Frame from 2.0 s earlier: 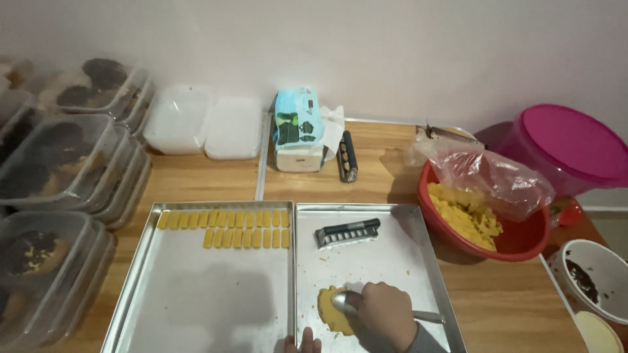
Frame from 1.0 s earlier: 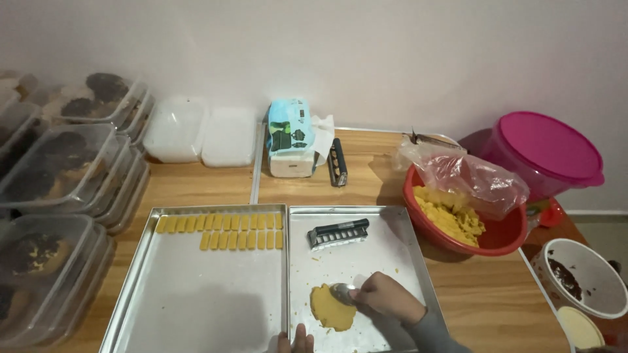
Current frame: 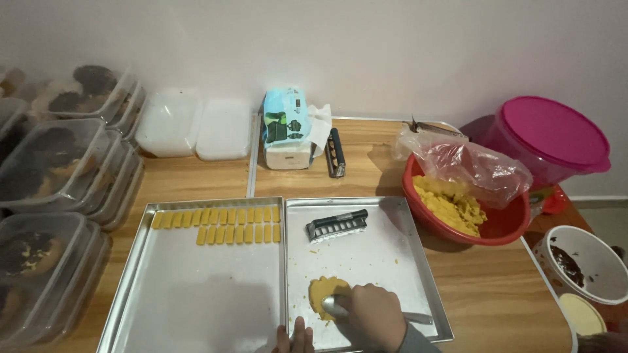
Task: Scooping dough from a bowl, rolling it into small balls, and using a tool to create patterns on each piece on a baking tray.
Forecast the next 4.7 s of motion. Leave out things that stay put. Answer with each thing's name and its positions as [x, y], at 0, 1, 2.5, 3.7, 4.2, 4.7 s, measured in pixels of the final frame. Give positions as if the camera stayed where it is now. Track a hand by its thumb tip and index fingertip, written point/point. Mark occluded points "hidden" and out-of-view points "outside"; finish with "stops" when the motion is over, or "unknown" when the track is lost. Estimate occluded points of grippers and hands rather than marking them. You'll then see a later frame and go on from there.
metal spoon: [341, 306] [349, 313] [344, 299] [342, 304] [342, 303] [329, 302]
left hand: [306, 336]/[309, 330] [304, 333]/[310, 331] [309, 333]/[310, 331] [304, 333]/[310, 328] [288, 342]/[292, 335] [279, 349]/[284, 348]
right hand: [339, 314]/[343, 303] [349, 309]/[367, 321] [346, 298]/[361, 312] [342, 304]/[358, 301] [339, 307]/[360, 306] [325, 301]/[344, 295]

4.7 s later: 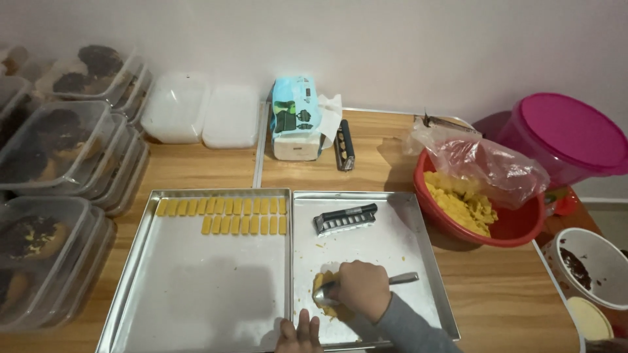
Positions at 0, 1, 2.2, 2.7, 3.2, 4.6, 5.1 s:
metal spoon: [332, 293] [341, 315] [339, 306] [332, 299] [333, 313] [330, 311] [326, 305]
left hand: [280, 337]/[285, 336] [305, 324]/[310, 314] [304, 324]/[310, 315] [303, 321]/[310, 314] [316, 331]/[309, 313] [312, 320]/[313, 314] [316, 321]/[309, 315]
right hand: [328, 292]/[347, 287] [350, 335]/[341, 300] [339, 306]/[342, 299] [330, 300]/[334, 295] [349, 336]/[352, 310] [342, 325]/[343, 319] [330, 319]/[334, 307]

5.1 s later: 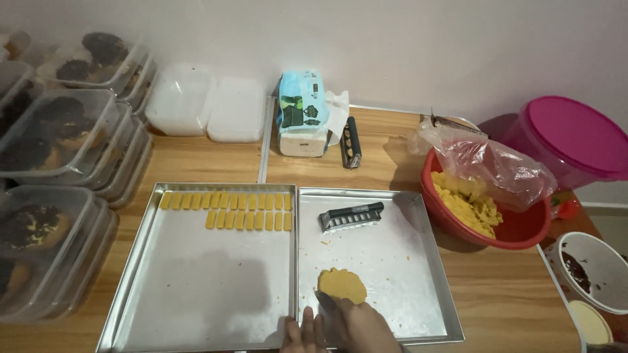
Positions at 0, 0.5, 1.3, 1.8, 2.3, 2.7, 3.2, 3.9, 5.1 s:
metal spoon: [332, 306] [336, 303] [349, 306] [358, 308] [358, 302] [362, 289] [359, 296] [354, 302] [360, 302]
left hand: [321, 322]/[314, 315] [312, 331]/[314, 316] [308, 328]/[312, 312] [307, 323]/[315, 312] [303, 320]/[317, 314] [305, 319]/[317, 315] [303, 317]/[319, 316] [307, 315]/[319, 315] [304, 320]/[317, 316]
right hand: [336, 320]/[339, 308] [344, 302]/[347, 305] [359, 303]/[361, 304] [363, 304]/[376, 311] [362, 297]/[378, 309] [368, 286]/[383, 301] [365, 292]/[380, 309] [361, 300]/[371, 308] [362, 295]/[385, 311]

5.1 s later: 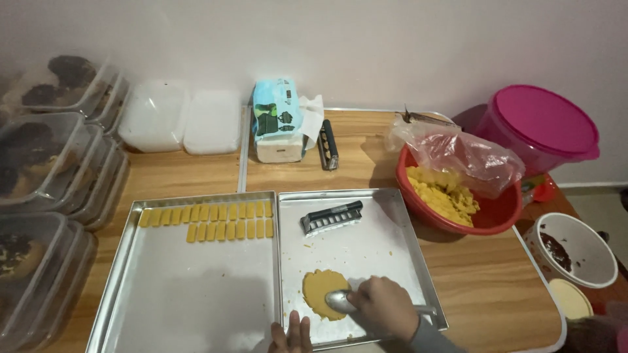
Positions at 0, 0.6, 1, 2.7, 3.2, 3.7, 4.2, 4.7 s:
metal spoon: [344, 301] [338, 291] [339, 280] [323, 284] [325, 280] [321, 291] [330, 288] [327, 298]
right hand: [346, 295]/[370, 308] [340, 287]/[358, 300] [338, 275]/[359, 287] [323, 278]/[340, 287] [324, 273]/[344, 286] [321, 290]/[331, 293] [330, 285]/[343, 294] [331, 291]/[346, 302]

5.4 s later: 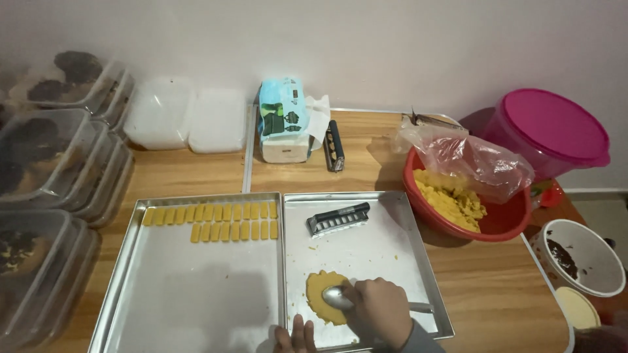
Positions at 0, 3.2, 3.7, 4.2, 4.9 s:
right hand: [345, 292]/[356, 307] [348, 294]/[368, 310] [350, 302]/[361, 311] [349, 299]/[363, 319] [340, 283]/[360, 300]

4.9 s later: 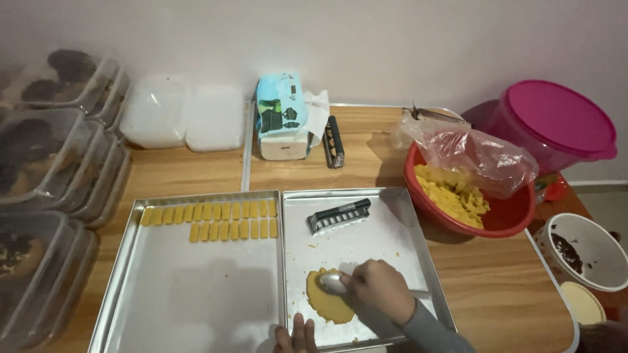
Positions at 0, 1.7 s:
right hand: [341, 279]/[361, 295] [337, 290]/[357, 308]

